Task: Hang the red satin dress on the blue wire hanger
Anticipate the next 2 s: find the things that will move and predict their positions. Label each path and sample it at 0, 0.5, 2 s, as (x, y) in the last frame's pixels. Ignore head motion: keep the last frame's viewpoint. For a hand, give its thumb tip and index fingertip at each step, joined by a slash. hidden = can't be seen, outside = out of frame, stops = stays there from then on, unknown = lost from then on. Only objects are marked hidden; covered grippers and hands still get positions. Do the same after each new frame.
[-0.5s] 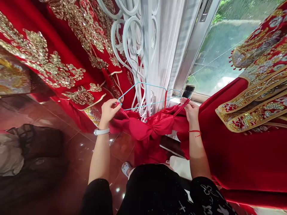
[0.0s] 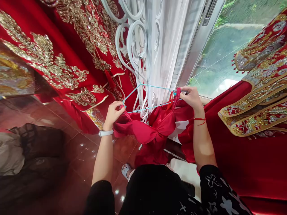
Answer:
red satin dress: (152, 133) (152, 132) (146, 131)
left hand: (125, 107)/(124, 109) (125, 107)/(124, 108) (107, 117)/(105, 119)
right hand: (173, 93)/(173, 93) (174, 98)/(172, 93) (122, 111)/(120, 112)

